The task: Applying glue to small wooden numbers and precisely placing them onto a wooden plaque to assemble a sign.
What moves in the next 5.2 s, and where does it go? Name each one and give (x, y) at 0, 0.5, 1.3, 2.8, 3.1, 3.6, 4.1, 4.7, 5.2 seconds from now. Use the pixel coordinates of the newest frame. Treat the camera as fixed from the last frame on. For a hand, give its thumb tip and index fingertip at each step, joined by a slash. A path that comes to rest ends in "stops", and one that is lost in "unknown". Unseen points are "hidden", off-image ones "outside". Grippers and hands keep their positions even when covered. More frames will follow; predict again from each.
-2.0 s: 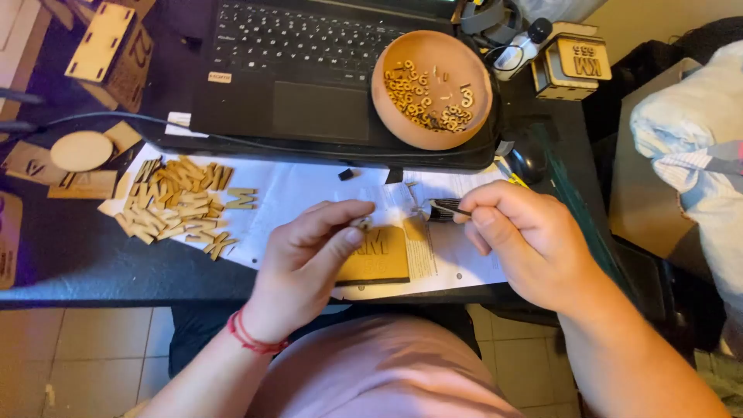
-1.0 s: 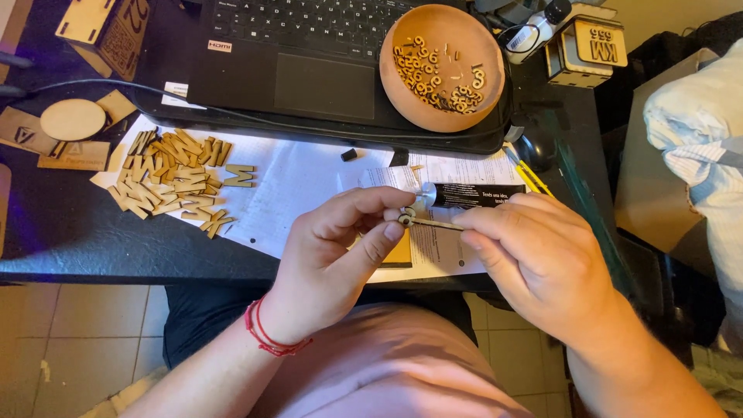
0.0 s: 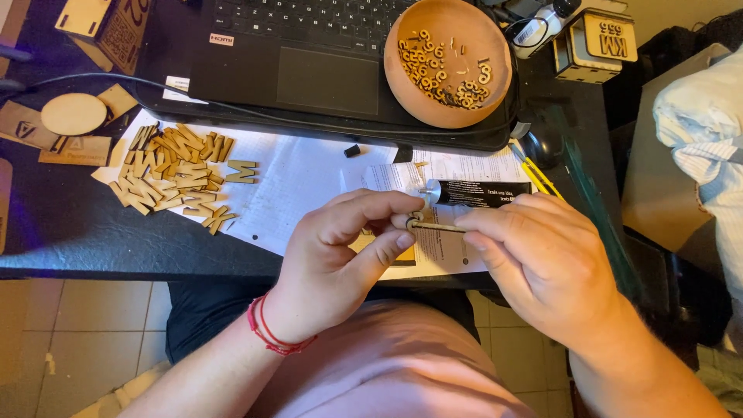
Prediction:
small wooden number 6: (413, 221) (413, 224) (417, 226) (416, 239) (416, 243) (417, 243) (425, 246) (425, 247) (392, 239)
thin wooden glue stick: (442, 228) (442, 230) (444, 232) (451, 239) (453, 242) (453, 247) (462, 243) (457, 249) (464, 236)
left hand: (407, 236)/(419, 204) (408, 235)/(420, 206) (409, 233)/(426, 211) (400, 245)/(424, 227) (402, 250)/(424, 229) (404, 244)/(431, 229) (411, 250)/(434, 230) (411, 254)/(433, 230) (384, 248)/(396, 232)
right hand: (472, 233)/(464, 222) (473, 238)/(461, 220) (474, 236)/(461, 223) (484, 242)/(484, 238) (482, 246)/(485, 239) (479, 250)/(478, 244) (489, 249)/(491, 240) (484, 254)/(484, 248) (480, 242)/(480, 235)

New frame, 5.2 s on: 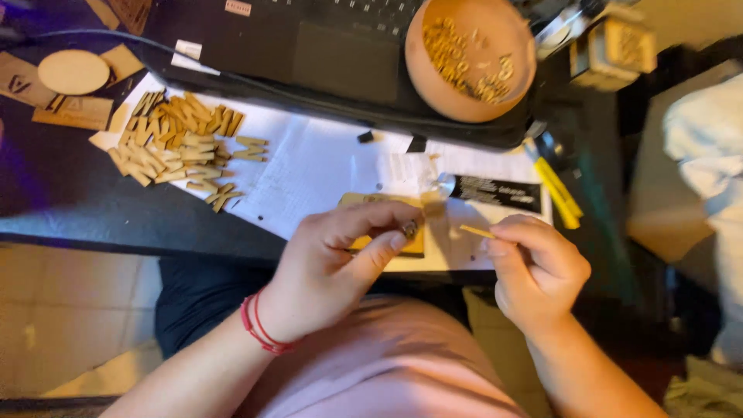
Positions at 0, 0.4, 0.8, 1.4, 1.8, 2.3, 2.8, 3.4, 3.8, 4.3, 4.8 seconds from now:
small wooden number 6: (410, 229) (399, 231) (388, 233) (377, 235) (380, 233) (383, 232) (378, 226) (377, 213) stops
thin wooden glue stick: (478, 232) (467, 227) (469, 235) (471, 238) (471, 238) (471, 242) (478, 240) (493, 258) (497, 274) (504, 284) (503, 282)
left hand: (401, 238)/(414, 222) (373, 238)/(379, 226) (367, 235)/(362, 241) (371, 237)/(374, 226) (368, 227)/(379, 233) (379, 228)/(374, 227) (377, 228)/(371, 220) (373, 219)/(372, 212) (369, 216)/(371, 213) stops
right hand: (496, 239)/(495, 233) (481, 235)/(481, 228) (483, 242)/(484, 235) (483, 244)/(485, 236) (484, 244)/(486, 236) (483, 245)/(484, 238) (487, 242)/(487, 237) (499, 262)/(500, 251) (501, 269)/(497, 274) (511, 277)/(502, 289) (510, 282)/(502, 278)

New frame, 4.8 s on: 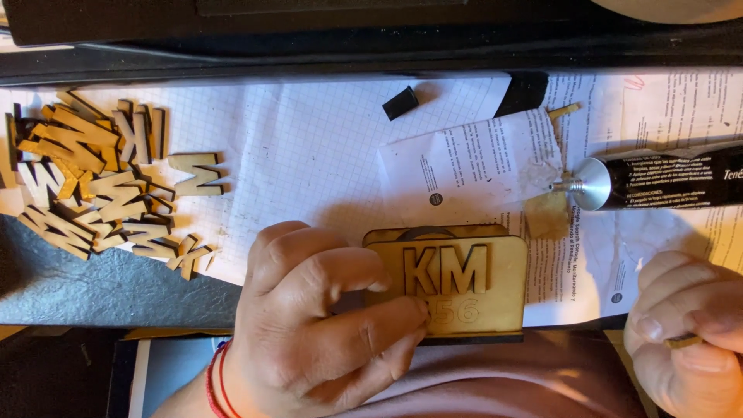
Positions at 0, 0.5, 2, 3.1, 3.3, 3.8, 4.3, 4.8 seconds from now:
thin wooden glue stick: (685, 341) (686, 340) (457, 400) (457, 402) (457, 402) (454, 401) (460, 401) (487, 404)
left hand: (417, 327)/(420, 312) (399, 355)/(422, 342) (405, 317)/(419, 316) (414, 335)/(421, 326) (408, 330)/(421, 322) (411, 327)/(423, 321) (414, 319)/(430, 308) (402, 318)/(423, 314)
right hand: (705, 354)/(684, 326) (707, 353)/(692, 321) (471, 382)/(476, 375) (477, 377)/(477, 371) (488, 377)/(472, 366) (481, 383)/(477, 369) (480, 378)/(483, 372) (499, 395)/(490, 386)

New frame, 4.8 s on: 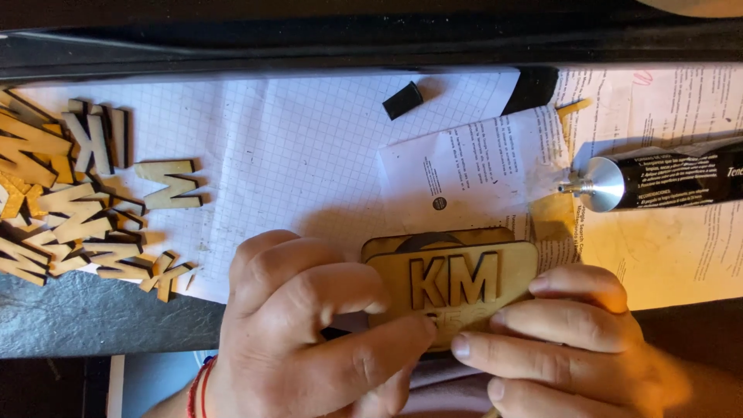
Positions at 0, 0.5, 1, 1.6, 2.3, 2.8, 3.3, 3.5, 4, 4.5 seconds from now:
thin wooden glue stick: (492, 413) (471, 408) (468, 409) (465, 410) hidden hidden hidden hidden (498, 413) outside
left hand: (408, 338)/(429, 331) (414, 330)/(429, 323) (392, 342)/(408, 358) (419, 329)/(435, 323) (416, 331)/(427, 330) (420, 336)/(429, 329) (421, 342)/(427, 330) (418, 331)/(427, 329) (413, 321)/(424, 331) (368, 388)/(364, 371)
right hand: (505, 404)/(493, 393) (484, 402)/(489, 383) outside/(526, 406) (498, 388)/(493, 382) (523, 407)/(502, 389) (523, 405)/(506, 394) (526, 404)/(502, 389) (520, 403)/(506, 389) (528, 400)/(506, 389) outside

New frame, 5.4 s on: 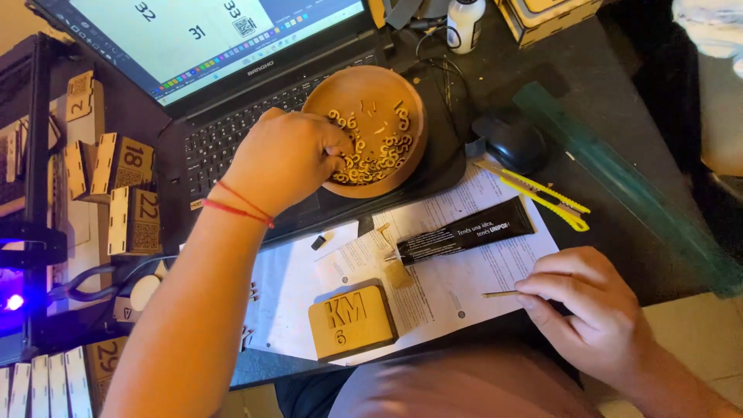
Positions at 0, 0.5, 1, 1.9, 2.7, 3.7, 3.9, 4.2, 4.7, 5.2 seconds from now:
thin wooden glue stick: (503, 294) (497, 308) (468, 307) (385, 243) (365, 231) (326, 344) stops
small wooden number 5: hidden hidden (334, 159) (252, 299) (277, 315) (299, 345) (299, 348) (305, 350) (309, 347) (313, 342)
left hand: (328, 151)/(340, 167) (343, 154)/(347, 146) (309, 156)/(327, 163) (260, 305)/(240, 298) (281, 322)/(278, 310) (303, 355)/(297, 334) (304, 361)/(296, 339) (311, 365)/(299, 334) (315, 363)/(305, 332) (320, 356)/(311, 325)
right hand: (525, 293)/(523, 287) (516, 308)/(515, 301) (488, 305)/(486, 301) (403, 229)/(387, 236) (377, 232)/(379, 226) (346, 347)/(342, 338) (347, 347)/(343, 338) (349, 347)/(344, 338) (351, 347)/(345, 339) (344, 342)/(341, 336)

